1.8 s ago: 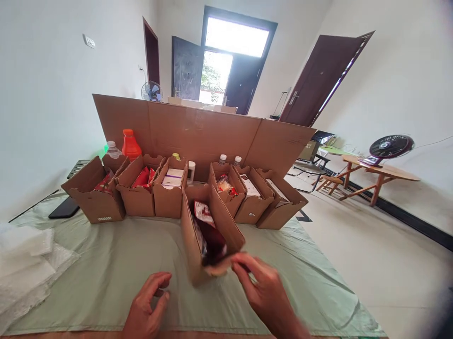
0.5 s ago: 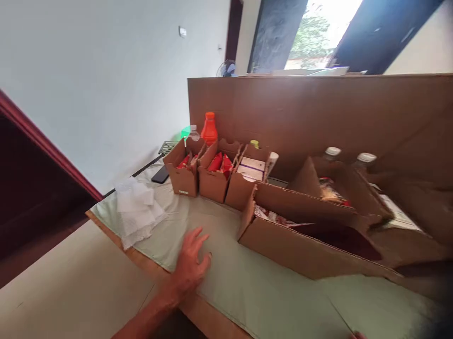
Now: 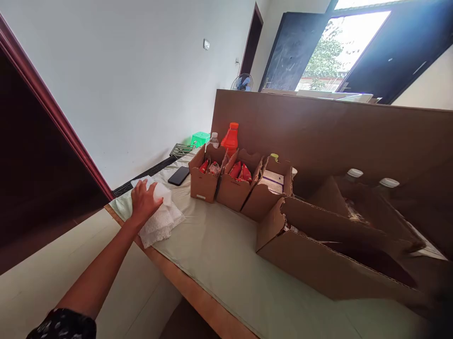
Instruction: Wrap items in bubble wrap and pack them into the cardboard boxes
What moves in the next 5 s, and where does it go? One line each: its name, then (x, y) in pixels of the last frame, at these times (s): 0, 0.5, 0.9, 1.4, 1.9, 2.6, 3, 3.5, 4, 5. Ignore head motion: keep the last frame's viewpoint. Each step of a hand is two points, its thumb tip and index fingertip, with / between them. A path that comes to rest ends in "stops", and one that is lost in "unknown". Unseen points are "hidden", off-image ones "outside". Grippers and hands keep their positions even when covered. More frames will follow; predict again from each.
bubble wrap sheet: (154, 195) (203, 253) (250, 337) outside outside (287, 330) (289, 333) outside outside outside
left hand: (160, 196)/(159, 187) (200, 233)/(198, 239) (260, 316)/(246, 309) outside (271, 309)/(264, 300) (277, 335)/(287, 313) (254, 282)/(254, 280) outside outside outside

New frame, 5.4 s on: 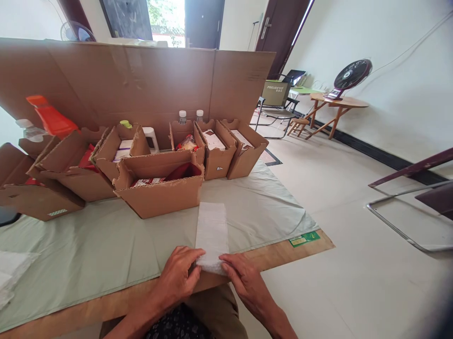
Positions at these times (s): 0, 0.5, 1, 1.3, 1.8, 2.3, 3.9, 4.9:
bubble wrap sheet: (212, 238) (211, 238) (206, 232) (201, 254) (197, 275) (224, 203) hidden (162, 187)
left hand: (194, 264)/(205, 256) (199, 262)/(204, 249) (194, 243)/(195, 234) (198, 261)/(200, 245) (197, 282)/(200, 254) (134, 195)/(142, 186) (132, 203)/(134, 187) (121, 218)/(107, 194)
right hand: (228, 263)/(221, 258) (222, 265)/(213, 257) (221, 252)/(212, 244) (211, 263)/(205, 257) (200, 272)/(200, 267) (229, 201)/(231, 194) unknown

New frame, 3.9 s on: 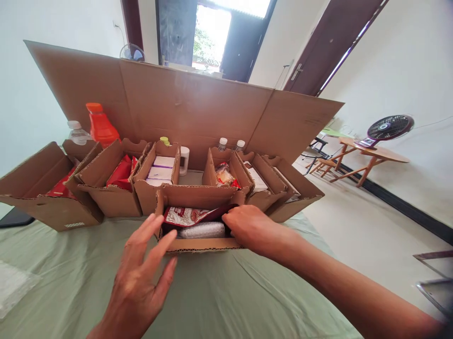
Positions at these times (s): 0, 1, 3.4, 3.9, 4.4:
cardboard box with dark red pouches: (200, 223) (219, 254) (194, 251) (200, 203) (199, 183)
bubble wrap sheet: hidden (212, 240) (195, 219) (202, 189) (203, 170)
left hand: (166, 255)/(175, 236) (161, 296)/(145, 246) unknown

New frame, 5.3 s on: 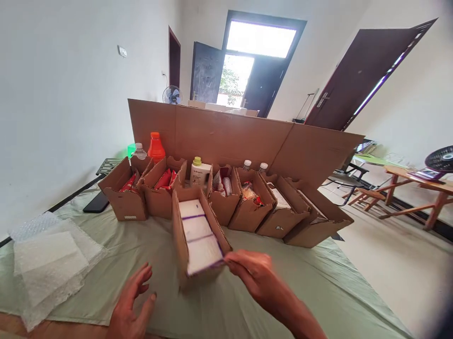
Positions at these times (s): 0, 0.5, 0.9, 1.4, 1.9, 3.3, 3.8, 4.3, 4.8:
cardboard box with white and purple packs: (199, 237) (239, 273) (244, 232) stops
bubble wrap sheet: (46, 261) (46, 261) (46, 261) (46, 261) (42, 242) (222, 305) (224, 308) (223, 307) (217, 302)
left hand: (151, 290)/(150, 269) (187, 296)/(183, 268) (203, 241)/(203, 224) (52, 262)/(37, 254) (21, 253)/(19, 258) (191, 298)/(199, 278) (189, 307)/(196, 283) (191, 309)/(201, 288) (185, 287)/(185, 285)
right hand: (227, 256)/(221, 262) (277, 320)/(269, 289) (261, 260)/(262, 250) unknown

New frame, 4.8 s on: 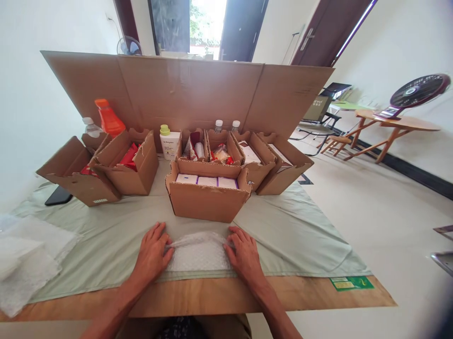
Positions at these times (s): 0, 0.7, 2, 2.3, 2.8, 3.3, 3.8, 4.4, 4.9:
cardboard box with white and purple packs: (207, 192) (207, 192) (207, 192) (207, 192) (208, 196) (167, 219) (141, 211) (154, 188) (163, 163)
bubble wrap sheet: (200, 252) (202, 270) (213, 183) (213, 181) (207, 184) (165, 209) (144, 205) (155, 183) (164, 153)
left hand: (167, 248)/(168, 246) (163, 272)/(169, 276) (191, 169)/(187, 176) (190, 167)/(189, 173) (180, 191)/(173, 174) (143, 240)/(121, 217) (157, 266)/(123, 247) (169, 233)/(147, 214) (173, 202)/(158, 184)
right hand: (230, 243)/(227, 243) (247, 279)/(235, 260) (241, 178)/(236, 185) (240, 173)/(231, 177) (237, 194)/(241, 180) (211, 203)/(209, 185) (172, 181)/(175, 170) (178, 196)/(176, 187) (183, 199)/(178, 195)

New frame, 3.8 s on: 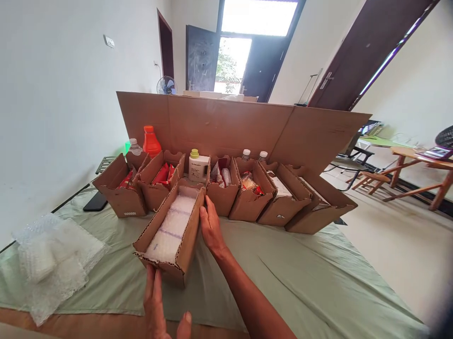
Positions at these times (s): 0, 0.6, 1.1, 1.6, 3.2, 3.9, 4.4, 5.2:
cardboard box with white and purple packs: (172, 234) (183, 210) (193, 185) (191, 180) stops
cardboard box with bright red packets: (161, 180) (161, 180) (161, 180) (161, 180) (228, 227) stops
bubble wrap sheet: (173, 227) (183, 204) (193, 176) stops
bubble wrap sheet: hidden hidden hidden (56, 247) (56, 247) (56, 247) (59, 253) outside
left hand: (180, 301)/(154, 271) (194, 262)/(176, 238) (199, 227)/(186, 206) (166, 286)/(170, 267) (195, 256)/(183, 229) (56, 266)/(48, 256) (19, 273)/(29, 264) (189, 326)/(180, 282)
right hand: (203, 206)/(203, 194) (204, 221)/(201, 211) (207, 224)/(201, 220) (168, 193)/(165, 181) (249, 259)/(248, 243) (248, 283)/(243, 276) (251, 285)/(246, 274) (239, 318)/(229, 318)

